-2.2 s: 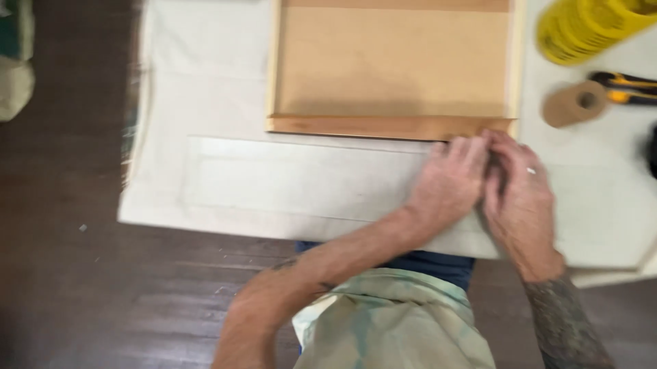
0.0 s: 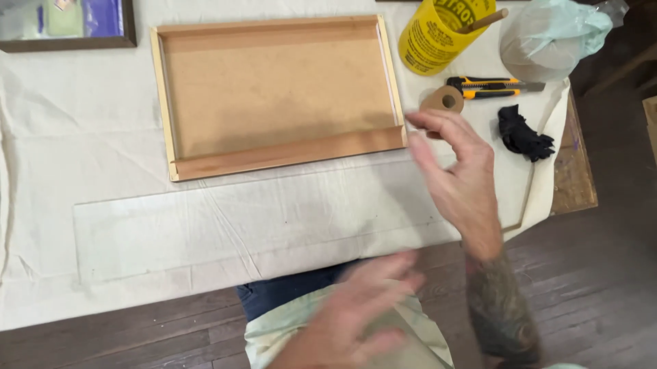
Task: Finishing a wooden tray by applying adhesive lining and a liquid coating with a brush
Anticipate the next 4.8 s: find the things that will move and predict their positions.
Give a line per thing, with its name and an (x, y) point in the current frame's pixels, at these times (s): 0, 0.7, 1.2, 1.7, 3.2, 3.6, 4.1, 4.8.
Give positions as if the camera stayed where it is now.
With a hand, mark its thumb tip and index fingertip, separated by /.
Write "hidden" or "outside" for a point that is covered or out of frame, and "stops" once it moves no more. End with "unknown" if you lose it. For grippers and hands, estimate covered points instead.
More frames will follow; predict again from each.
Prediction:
left hand: (381, 322)/(399, 268) (181, 179)/(172, 176) (177, 178)/(171, 179) (175, 180)/(170, 181) (188, 184)/(185, 176) (199, 178)/(183, 177) (192, 180)/(157, 161) (192, 176)/(181, 177)
right hand: (423, 150)/(410, 122) (396, 151)/(396, 142) (364, 154)/(365, 147) (257, 169)/(251, 164) (398, 162)/(400, 151) (363, 166)/(360, 155) (219, 177)/(212, 169) (356, 166)/(357, 157)

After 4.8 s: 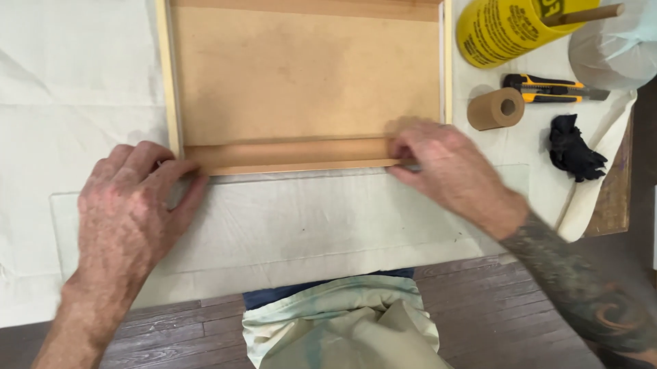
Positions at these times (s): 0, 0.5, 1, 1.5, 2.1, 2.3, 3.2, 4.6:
crumpled black cloth: (574, 150) (574, 150) (574, 150) (574, 150) (574, 150) (574, 150) (562, 144) (181, 141)
left hand: (201, 169)/(188, 170) (202, 171)/(184, 172) (196, 176)/(172, 180) (193, 171)/(177, 167) (202, 172)/(177, 184) (201, 172)/(180, 191) (245, 222)/(233, 189) (258, 198)/(250, 170)
right hand: (392, 169)/(395, 158) (428, 170)/(427, 156) (287, 172)/(276, 164) (234, 176)/(223, 166) (425, 174)/(426, 156) (431, 171)/(442, 160) (555, 150)/(558, 123) (170, 154)/(160, 156)

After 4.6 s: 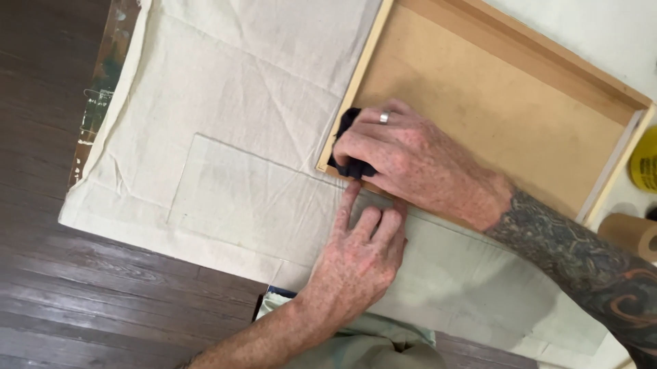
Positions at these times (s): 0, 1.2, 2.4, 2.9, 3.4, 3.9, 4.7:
crumpled black cloth: (351, 146) (550, 234) (567, 249) (557, 247) (350, 166) (371, 177) (603, 284)
left hand: (397, 233)/(402, 203) (406, 233)/(410, 214) (352, 206)/(390, 79) (412, 90)/(412, 33) (410, 75)/(420, 30) (413, 72)/(431, 20) (405, 87)/(432, 30)
right hand: (346, 159)/(345, 162) (554, 260)/(548, 263) (562, 280)/(556, 253) (539, 262)/(538, 240) (339, 190)/(336, 167) (353, 195)/(350, 171) (575, 302)/(579, 279)

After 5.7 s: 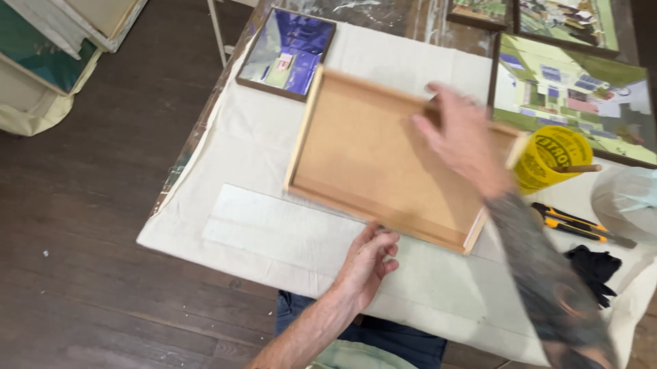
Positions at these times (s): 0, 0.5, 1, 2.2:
shallow wooden tray: (402, 160) (417, 156) (433, 181) (396, 138)
left hand: (397, 236)/(387, 223) (376, 225)/(364, 188) (358, 186)/(356, 156) (339, 126)/(334, 113)
right hand: (416, 121)/(428, 92) (496, 268)/(507, 178) (526, 279)/(548, 190) (447, 182)/(458, 155)

